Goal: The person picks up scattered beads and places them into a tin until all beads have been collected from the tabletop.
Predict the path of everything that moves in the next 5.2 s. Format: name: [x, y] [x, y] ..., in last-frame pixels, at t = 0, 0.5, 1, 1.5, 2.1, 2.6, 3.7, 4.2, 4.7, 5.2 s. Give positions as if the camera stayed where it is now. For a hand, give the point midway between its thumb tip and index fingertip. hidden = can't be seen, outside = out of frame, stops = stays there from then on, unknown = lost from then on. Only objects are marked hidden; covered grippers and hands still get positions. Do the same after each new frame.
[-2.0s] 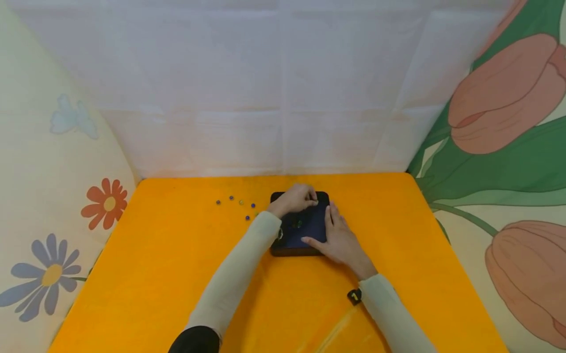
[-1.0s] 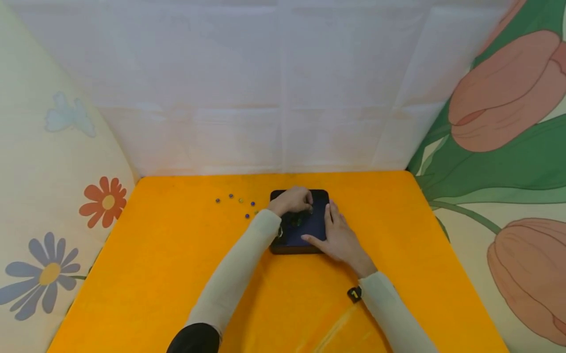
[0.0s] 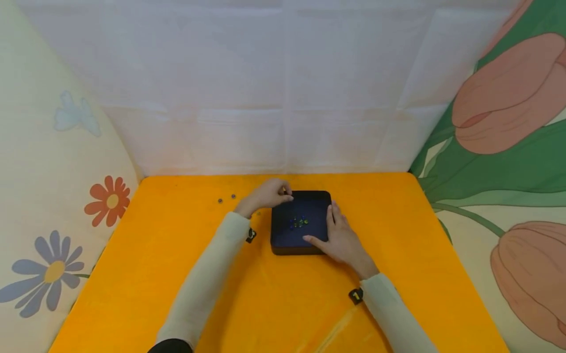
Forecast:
blue glass bead: [220, 201] [220, 201] [220, 201] [220, 201] [220, 200] [220, 201] [223, 201] [230, 197] [244, 188] [259, 185]
left hand: [283, 198] [254, 196] [228, 198] [215, 202] [211, 201] [211, 202] [213, 201] [221, 197] [236, 191] [251, 187]

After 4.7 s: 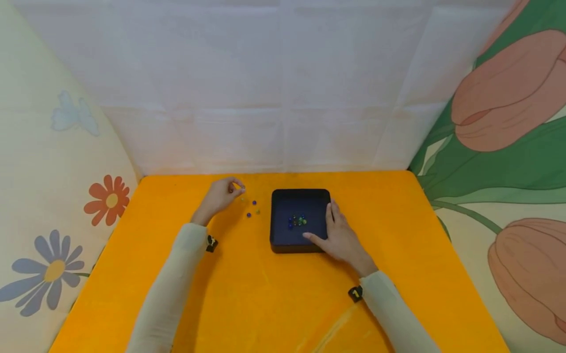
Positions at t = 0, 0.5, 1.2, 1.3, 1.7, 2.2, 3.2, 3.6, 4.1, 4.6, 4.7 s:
blue glass bead: [243, 187] [258, 184] [282, 185] [284, 186] [289, 185] [301, 184] [315, 190] [315, 192] [315, 203] [312, 205] [311, 206]
left hand: [235, 189] [250, 186] [273, 187] [275, 188] [281, 187] [292, 187] [306, 191] [308, 193] [306, 205] stops

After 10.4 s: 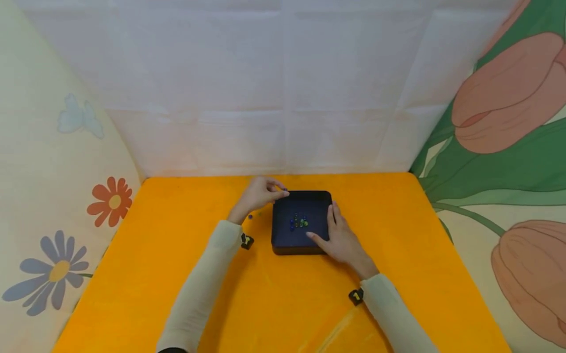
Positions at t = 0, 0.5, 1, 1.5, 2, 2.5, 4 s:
blue glass bead: [286, 190] [301, 193] [306, 192] [312, 195] [312, 200] [312, 205] hidden
left hand: [278, 193] [293, 195] [299, 194] [304, 196] [304, 201] [304, 205] [278, 192]

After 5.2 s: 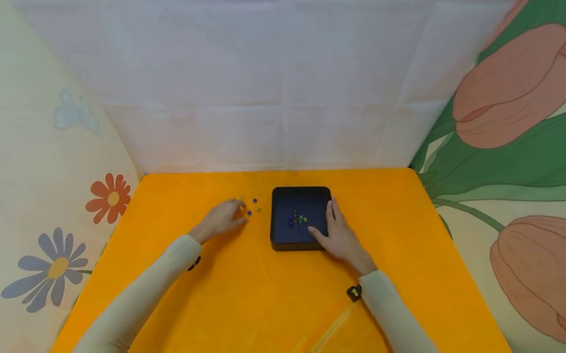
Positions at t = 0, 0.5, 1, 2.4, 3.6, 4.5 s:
blue glass bead: [249, 213] [249, 213] [249, 213] [249, 212] [253, 210] [265, 203]
left hand: [237, 215] [240, 215] [241, 215] [241, 215] [244, 212] [257, 205]

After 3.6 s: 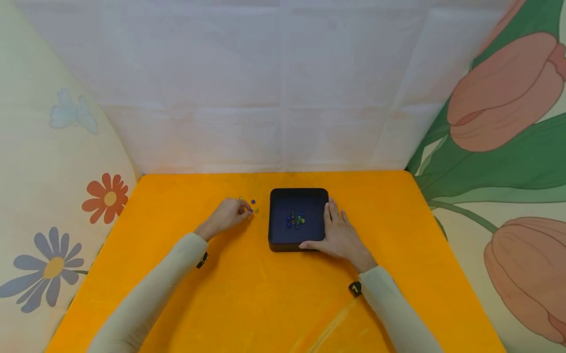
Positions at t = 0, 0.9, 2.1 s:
blue glass bead: [251, 211] [263, 203] [291, 188]
left hand: [242, 213] [255, 206] [283, 190]

